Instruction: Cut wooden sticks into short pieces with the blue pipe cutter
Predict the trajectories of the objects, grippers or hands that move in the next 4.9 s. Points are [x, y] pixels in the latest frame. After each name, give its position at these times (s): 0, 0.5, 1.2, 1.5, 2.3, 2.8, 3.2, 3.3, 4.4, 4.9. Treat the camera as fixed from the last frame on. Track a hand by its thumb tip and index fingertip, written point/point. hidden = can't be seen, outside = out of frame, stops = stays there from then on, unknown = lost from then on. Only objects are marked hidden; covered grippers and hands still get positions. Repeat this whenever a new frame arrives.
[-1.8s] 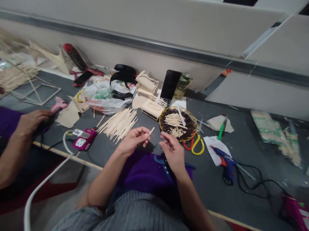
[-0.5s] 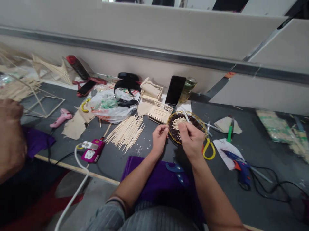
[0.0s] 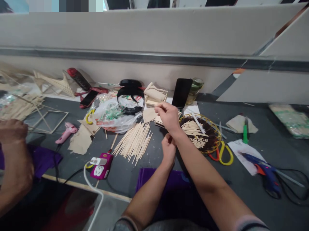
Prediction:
blue pipe cutter: [191, 177] [191, 177] [191, 177] [191, 177] [191, 177] [191, 177] [191, 177] [191, 177] [218, 175] [200, 164]
short wooden stick: hidden hidden [175, 132] [183, 138] [207, 158] [211, 158] [210, 162] [209, 160] [195, 145] [200, 154]
right hand: [158, 107]/[156, 109] [155, 88]/[150, 87] [186, 125]/[183, 128] [207, 153]/[204, 152] [217, 157]/[211, 160] [219, 157]/[216, 160] [214, 159]/[212, 165] [217, 161]/[213, 165] [225, 188]/[217, 170] [211, 173]/[210, 158]

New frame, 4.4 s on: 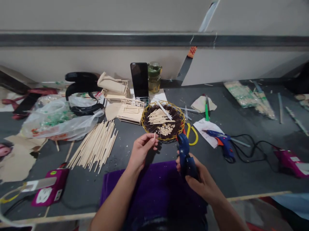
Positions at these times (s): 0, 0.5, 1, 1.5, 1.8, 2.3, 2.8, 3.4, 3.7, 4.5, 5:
blue pipe cutter: [186, 159] [171, 152] [168, 154] [167, 156] [167, 155] [166, 153] [164, 147] [167, 150] [167, 147] [166, 146] [166, 144]
short wooden stick: [155, 137] [159, 145] [157, 147] [157, 150] [156, 149] [157, 146] [158, 140] [160, 143] [162, 138] [160, 136] hidden
left hand: [157, 138]/[158, 136] [162, 144]/[165, 146] [163, 146]/[168, 148] [161, 148]/[168, 151] [160, 147]/[166, 151] [162, 147]/[164, 149] [160, 139]/[163, 143] [162, 144]/[164, 143] [163, 138]/[165, 142] [162, 136]/[165, 140] [161, 136]/[163, 141]
right hand: [186, 173]/[178, 157] [175, 161]/[173, 146] [172, 161]/[173, 144] [172, 164]/[170, 149] [172, 162]/[169, 150] [171, 160]/[169, 150] [165, 154]/[166, 152] [168, 156]/[167, 153] [168, 153]/[168, 151] [169, 153]/[167, 149] [168, 152]/[166, 149]

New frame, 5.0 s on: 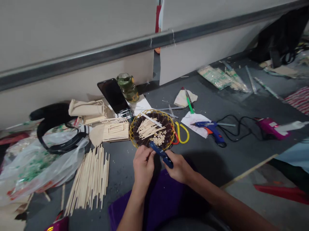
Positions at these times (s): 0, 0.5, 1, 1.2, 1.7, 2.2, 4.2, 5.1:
blue pipe cutter: [161, 155] [162, 155] [162, 156] [161, 155] [163, 159] [161, 174] stops
short wooden stick: hidden hidden hidden hidden [141, 150] [133, 147] [137, 148] [138, 147]
left hand: [154, 150]/[157, 154] [152, 150]/[156, 155] [153, 150]/[156, 155] [153, 150]/[156, 155] [144, 147]/[146, 147] [134, 148]/[135, 146] [137, 150]/[139, 148] [138, 149]/[140, 148]
right hand: [166, 161]/[162, 160] [163, 162]/[163, 161] [165, 162]/[164, 161] [165, 161]/[164, 162] [165, 169]/[163, 156] [172, 127]/[168, 127] [173, 88]/[174, 88] unknown

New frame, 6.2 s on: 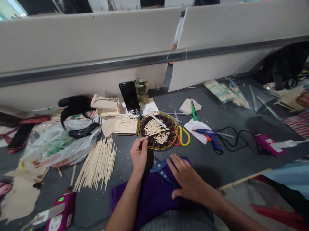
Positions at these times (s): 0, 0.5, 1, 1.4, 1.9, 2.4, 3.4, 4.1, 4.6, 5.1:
blue pipe cutter: [162, 169] [166, 166] [169, 153] [166, 152] [168, 154] [166, 168] [166, 155] [167, 158] [174, 157] [176, 149]
short wooden stick: [146, 138] [145, 138] [153, 141] [153, 147] [154, 147] [150, 140] [153, 152] [154, 151] [160, 147] [160, 147]
left hand: [146, 140]/[148, 139] [145, 140]/[146, 137] [153, 143]/[155, 139] [159, 147]/[160, 150] [159, 146]/[160, 148] [152, 141]/[153, 140] [161, 149]/[163, 153] [161, 150]/[163, 152] [159, 147]/[162, 148] [159, 147]/[162, 146]
right hand: [171, 194]/[167, 161] [184, 178]/[169, 155] [177, 163]/[170, 150] [174, 161]/[170, 148] [175, 162]/[172, 148] [179, 175]/[171, 160] [172, 162]/[171, 148] [173, 165]/[170, 157] [180, 163]/[178, 153] [173, 159]/[171, 152]

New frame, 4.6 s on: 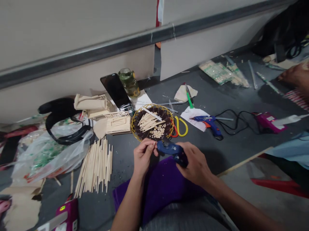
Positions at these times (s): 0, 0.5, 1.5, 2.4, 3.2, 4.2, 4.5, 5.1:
blue pipe cutter: [172, 151] [174, 143] [163, 150] [164, 153] [165, 154] [166, 153] [167, 155] [168, 150]
short wooden stick: [154, 144] [155, 143] [149, 147] [153, 149] [152, 150] [153, 150] [152, 152] [156, 149]
left hand: [154, 144]/[157, 144] [154, 144]/[157, 142] [155, 144]/[158, 153] [155, 147]/[159, 153] [156, 148]/[156, 155] [156, 148]/[153, 158] [157, 150]/[153, 161] [156, 147]/[159, 151]
right hand: [179, 157]/[175, 147] [170, 154]/[167, 147] [169, 158]/[165, 147] [170, 162]/[166, 157] [170, 164]/[166, 159] [170, 163]/[167, 158] [172, 165]/[166, 157] [170, 159]/[166, 156]

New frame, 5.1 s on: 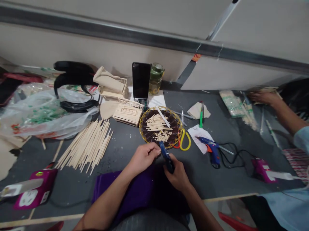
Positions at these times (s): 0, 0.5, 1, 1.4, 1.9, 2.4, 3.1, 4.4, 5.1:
blue pipe cutter: [167, 157] [165, 160] [164, 156] [165, 157] [166, 161] [164, 158] [162, 155] [160, 151] [168, 150]
short wooden stick: [159, 151] [157, 153] [155, 149] [156, 151] [155, 154] [154, 151] [155, 147] [153, 144] [152, 139]
left hand: [160, 150]/[160, 154] [159, 153]/[157, 162] [156, 149]/[153, 157] [157, 151]/[157, 157] [159, 155]/[155, 161] [158, 150]/[155, 158] [161, 147]/[157, 155] [158, 144]/[156, 151] [153, 140]/[153, 144]
right hand: [165, 166]/[163, 162] [165, 169]/[161, 160] [162, 165]/[160, 162] [163, 166]/[161, 162] [164, 170]/[161, 162] [162, 167]/[161, 162] [165, 162]/[163, 160] [163, 159]/[162, 160] [165, 161]/[163, 156]

